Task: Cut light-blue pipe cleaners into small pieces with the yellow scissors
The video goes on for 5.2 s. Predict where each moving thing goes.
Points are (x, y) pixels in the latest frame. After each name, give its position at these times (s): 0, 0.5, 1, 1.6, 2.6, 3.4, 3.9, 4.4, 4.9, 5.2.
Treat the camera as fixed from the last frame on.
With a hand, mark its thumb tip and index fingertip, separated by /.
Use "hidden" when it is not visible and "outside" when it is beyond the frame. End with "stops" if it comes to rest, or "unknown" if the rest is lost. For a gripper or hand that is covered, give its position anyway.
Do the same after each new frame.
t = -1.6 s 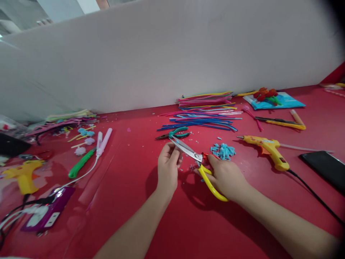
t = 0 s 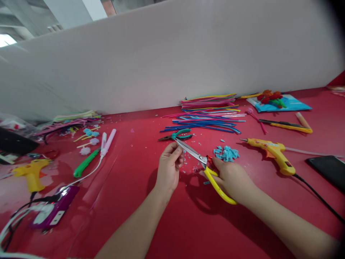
yellow-handled scissors: (206, 166) (207, 165) (216, 155) (230, 139) (214, 151) (213, 158) (205, 166) stops
short light-blue pipe cleaner piece: (181, 146) (181, 146) (208, 167) hidden hidden hidden hidden hidden hidden hidden
short light-blue pipe cleaner piece: hidden hidden hidden hidden (211, 162) (192, 150) (181, 148) stops
left hand: (182, 149)/(182, 147) (184, 151)/(183, 151) (207, 171)/(210, 173) (199, 164)/(202, 164) (213, 165)/(212, 167) (193, 155)/(191, 156) (182, 150)/(181, 150) stops
right hand: (206, 172)/(216, 173) (208, 170)/(216, 172) (211, 166)/(213, 167) (233, 148)/(235, 153) (216, 161)/(222, 163) (209, 168)/(218, 168) (207, 172)/(216, 170) stops

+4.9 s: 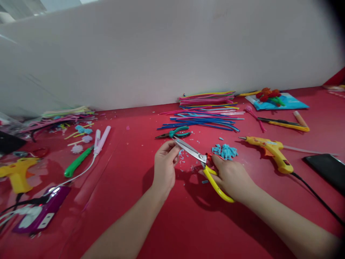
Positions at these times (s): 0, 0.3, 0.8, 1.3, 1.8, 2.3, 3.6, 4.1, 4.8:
yellow-handled scissors: (205, 164) (205, 164) (205, 164) (221, 150) (216, 156) (208, 160) (207, 162) (207, 162) (217, 156)
short light-blue pipe cleaner piece: (179, 146) (180, 146) (180, 145) (206, 163) (206, 168) (188, 147) (181, 145) (181, 145) (207, 167)
left hand: (180, 148)/(179, 146) (180, 148)/(179, 146) (180, 147)/(179, 145) (206, 165)/(206, 166) (209, 170)/(208, 170) (190, 152)/(188, 152) (183, 147)/(182, 148) (183, 147)/(182, 148) (208, 171)/(207, 173)
right hand: (206, 170)/(215, 169) (206, 171)/(216, 170) (208, 169)/(217, 170) (210, 163)/(211, 163) (210, 167)/(214, 168) (207, 169)/(217, 166) (208, 168)/(217, 166) (210, 168)/(218, 167) (210, 167)/(212, 167)

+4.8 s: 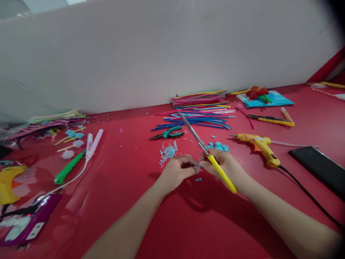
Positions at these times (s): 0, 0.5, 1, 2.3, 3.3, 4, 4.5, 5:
yellow-handled scissors: (208, 154) (207, 152) (204, 156) (198, 161) (207, 151) (203, 152) (213, 145) (221, 136)
short light-blue pipe cleaner piece: (198, 165) (196, 163) (187, 152) (171, 146) (191, 156) (196, 164) (202, 155) hidden
left hand: (200, 170)/(199, 171) (194, 164)/(194, 162) (188, 156)/(187, 156) (173, 147)/(173, 150) (191, 160)/(191, 160) (197, 167)/(197, 168) (197, 163)/(196, 168) (193, 166)/(195, 165)
right hand: (201, 165)/(203, 165) (202, 163)/(205, 163) (201, 164)/(209, 164) (201, 167)/(209, 166) (200, 160)/(201, 161) (201, 164)/(203, 165) (206, 153)/(207, 158) (225, 146)/(227, 149)

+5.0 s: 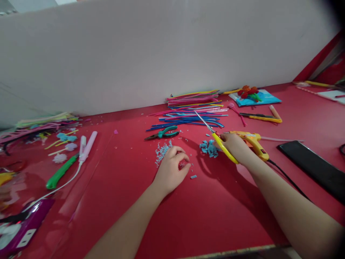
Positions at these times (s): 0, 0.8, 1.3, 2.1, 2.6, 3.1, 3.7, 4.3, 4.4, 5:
yellow-handled scissors: (213, 135) (204, 144) (197, 152) (196, 154) (192, 159) (192, 160) (192, 160) (192, 160) (192, 160) (198, 151)
short light-blue pipe cleaner piece: (193, 176) (194, 169) (191, 164) (190, 161) (166, 146) (166, 148) (166, 147) (166, 147) (166, 147) (179, 148)
left hand: (187, 164)/(189, 163) (191, 168)/(192, 170) (190, 164)/(191, 165) (191, 163)/(190, 164) (168, 148)/(168, 146) (166, 148)/(167, 145) (166, 146)/(167, 145) (166, 145)/(166, 143) (165, 145)/(166, 143) (179, 151)/(179, 151)
right hand: (218, 144)/(219, 147) (203, 153)/(204, 155) (196, 164)/(197, 165) (193, 162)/(201, 163) (192, 166)/(202, 162) (194, 165)/(203, 163) (193, 166)/(203, 164) (193, 165)/(204, 165) (193, 165)/(204, 164) (194, 158)/(199, 161)

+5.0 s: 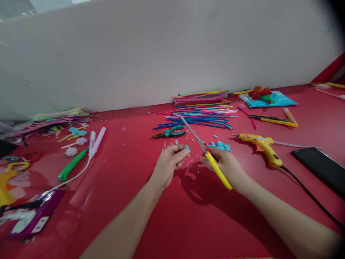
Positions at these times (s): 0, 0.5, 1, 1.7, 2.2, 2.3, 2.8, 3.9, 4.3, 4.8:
yellow-handled scissors: (206, 153) (212, 150) (204, 156) (200, 159) (201, 159) (201, 159) (203, 158) (208, 153) (203, 158) (201, 159)
short light-blue pipe cleaner piece: (188, 147) (201, 163) (187, 149) (174, 146) (174, 146) (174, 146) (175, 146) (201, 165) (181, 145) (175, 144)
left hand: (187, 151)/(188, 151) (199, 163)/(201, 166) (189, 154)/(188, 153) (175, 148)/(175, 147) (175, 146)/(175, 146) (175, 146)/(175, 147) (176, 145)/(175, 146) (203, 169)/(201, 168) (183, 149)/(182, 148) (177, 146)/(178, 147)
right hand: (202, 159)/(208, 163) (204, 162)/(209, 164) (202, 163)/(209, 164) (202, 166)/(211, 164) (202, 166)/(212, 164) (202, 166)/(212, 164) (205, 164)/(215, 163) (203, 164)/(206, 166) (201, 166)/(210, 164) (202, 166)/(211, 163)

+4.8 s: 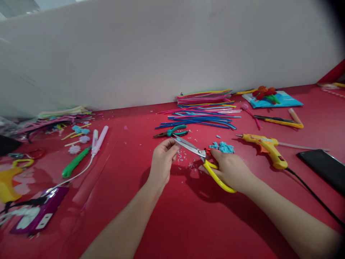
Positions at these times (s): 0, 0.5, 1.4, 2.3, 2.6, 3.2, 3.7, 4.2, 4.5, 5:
yellow-handled scissors: (204, 159) (205, 160) (210, 155) (212, 153) (211, 153) (203, 161) (204, 160) (204, 160) (204, 160) (209, 155)
short light-blue pipe cleaner piece: (178, 144) (178, 144) (189, 147) (205, 165) (193, 151) (177, 145) (177, 146) (177, 146) (177, 145) (185, 146)
left hand: (180, 145)/(181, 146) (180, 145)/(181, 145) (190, 152)/(190, 152) (207, 169)/(206, 169) (195, 156)/(193, 155) (179, 148)/(179, 148) (178, 147)/(178, 147) (178, 146)/(178, 147) (178, 145)/(178, 145) (186, 149)/(185, 150)

